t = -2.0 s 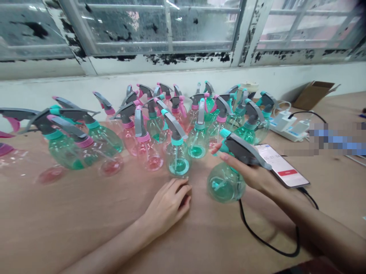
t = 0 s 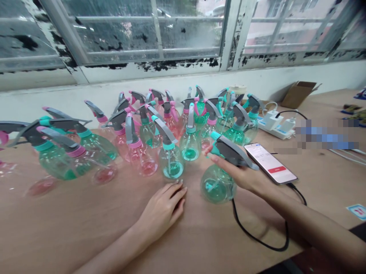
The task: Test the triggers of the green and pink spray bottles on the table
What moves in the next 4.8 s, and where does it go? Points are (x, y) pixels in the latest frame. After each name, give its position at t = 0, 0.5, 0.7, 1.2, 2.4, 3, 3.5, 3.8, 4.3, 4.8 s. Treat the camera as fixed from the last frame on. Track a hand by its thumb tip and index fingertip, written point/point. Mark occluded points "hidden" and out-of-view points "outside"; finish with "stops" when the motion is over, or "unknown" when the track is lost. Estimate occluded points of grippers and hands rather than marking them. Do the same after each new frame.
green spray bottle with teal collar: (219, 177) (214, 174) (212, 173) (210, 169) (184, 146) stops
pink spray bottle with grey handle: (93, 163) (93, 163) (93, 163) (93, 163) (93, 163) (93, 163) (98, 179) (102, 190) (110, 212) (197, 193)
pale green spray bottle with teal collar: (171, 159) (171, 159) (171, 159) (171, 159) (171, 159) (171, 159) (154, 159) (140, 158) (136, 155) (136, 155)
left hand: (181, 200)/(188, 192) (181, 200)/(188, 192) (181, 200)/(187, 193) (180, 200)/(187, 187) (163, 190)/(169, 179) (88, 188)/(71, 188) unknown

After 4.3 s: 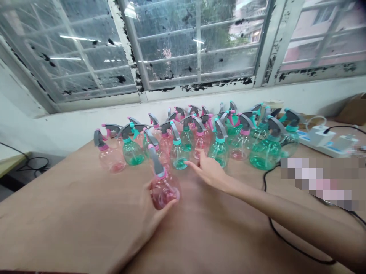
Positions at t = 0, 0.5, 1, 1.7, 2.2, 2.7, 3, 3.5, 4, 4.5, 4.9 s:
pink spray bottle with grey handle: (163, 186) (231, 186) (240, 178) (235, 169) (234, 165) (235, 167) stops
left hand: (173, 199)/(161, 181) (242, 205)/(223, 174) (221, 190)/(215, 168) (210, 184)/(215, 174) (211, 184)/(214, 175) (210, 185)/(214, 178) (211, 185)/(214, 178) (212, 185)/(215, 175) stops
right hand: (187, 161)/(196, 151) (219, 170)/(226, 142) (236, 160)/(226, 149) (231, 159)/(225, 152) (225, 158)/(222, 144) (227, 154)/(231, 157) (227, 156)/(223, 145) (228, 155)/(226, 151) (226, 157)/(221, 147) (228, 154)/(229, 154) (227, 155)/(225, 149)

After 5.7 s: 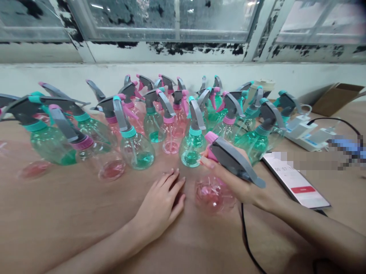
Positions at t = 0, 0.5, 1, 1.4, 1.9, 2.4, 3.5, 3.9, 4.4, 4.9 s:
pink spray bottle with grey handle: (216, 188) (215, 187) (216, 190) (213, 187) (161, 163) (161, 156) stops
pink spray bottle with grey handle: (225, 129) (225, 129) (225, 129) (225, 129) (225, 129) (225, 129) (220, 138) (221, 164) (222, 183) (222, 186)
left hand: (183, 196)/(185, 182) (181, 196)/(185, 181) (182, 195)/(185, 181) (180, 198)/(184, 183) (132, 230)/(142, 208) (178, 207)/(186, 190) (185, 203)/(191, 198) (181, 212)/(177, 200) (124, 209)/(125, 204) (175, 216)/(187, 209)
right hand: (202, 161)/(205, 165) (201, 167)/(196, 152) (203, 163)/(205, 166) (200, 164)/(196, 155) (130, 139)/(140, 139) (126, 134)/(149, 105) (220, 118)/(224, 122) (224, 148)/(227, 146) (227, 173)/(224, 156) (220, 166)/(210, 135)

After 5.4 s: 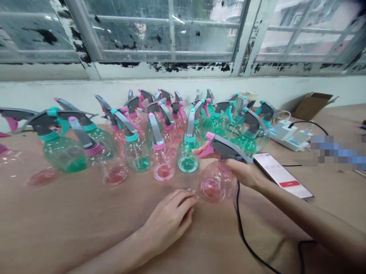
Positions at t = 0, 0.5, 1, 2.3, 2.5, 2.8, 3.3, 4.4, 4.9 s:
pink spray bottle with grey handle: (217, 178) hidden hidden (212, 174) (212, 175) (212, 173) (213, 175) (215, 173) (214, 152)

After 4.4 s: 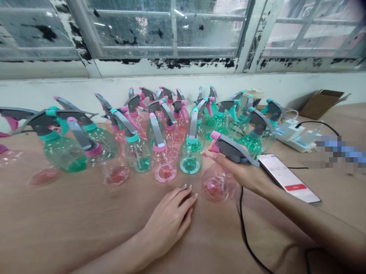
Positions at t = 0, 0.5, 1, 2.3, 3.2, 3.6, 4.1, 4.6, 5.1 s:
pink spray bottle with grey handle: (219, 177) (217, 154) (215, 138) (224, 137) stops
green spray bottle with grey handle: (251, 142) (251, 142) (251, 142) (246, 148) (233, 192) (225, 187) (227, 186) (233, 187) (236, 186)
right hand: (208, 153)/(212, 159) (214, 129)/(213, 122) (212, 113)/(215, 117) (245, 134)/(249, 126) (221, 170)/(217, 161) (214, 165)/(210, 156) (218, 160)/(211, 142) (228, 165)/(212, 145) (232, 161)/(220, 142)

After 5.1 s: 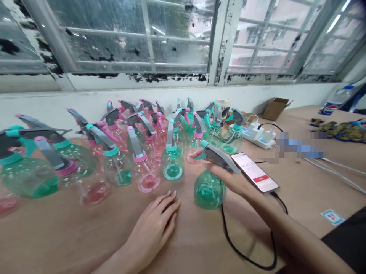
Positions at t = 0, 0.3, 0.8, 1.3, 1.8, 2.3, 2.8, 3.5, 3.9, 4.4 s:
right hand: (204, 165)/(193, 149) (202, 168)/(195, 150) (208, 168)/(198, 151) (205, 164)/(205, 161) (205, 167)/(198, 151) (199, 164)/(198, 161) (198, 164)/(192, 155) (198, 162)/(207, 166) (198, 166)/(191, 154) (198, 163)/(200, 167)

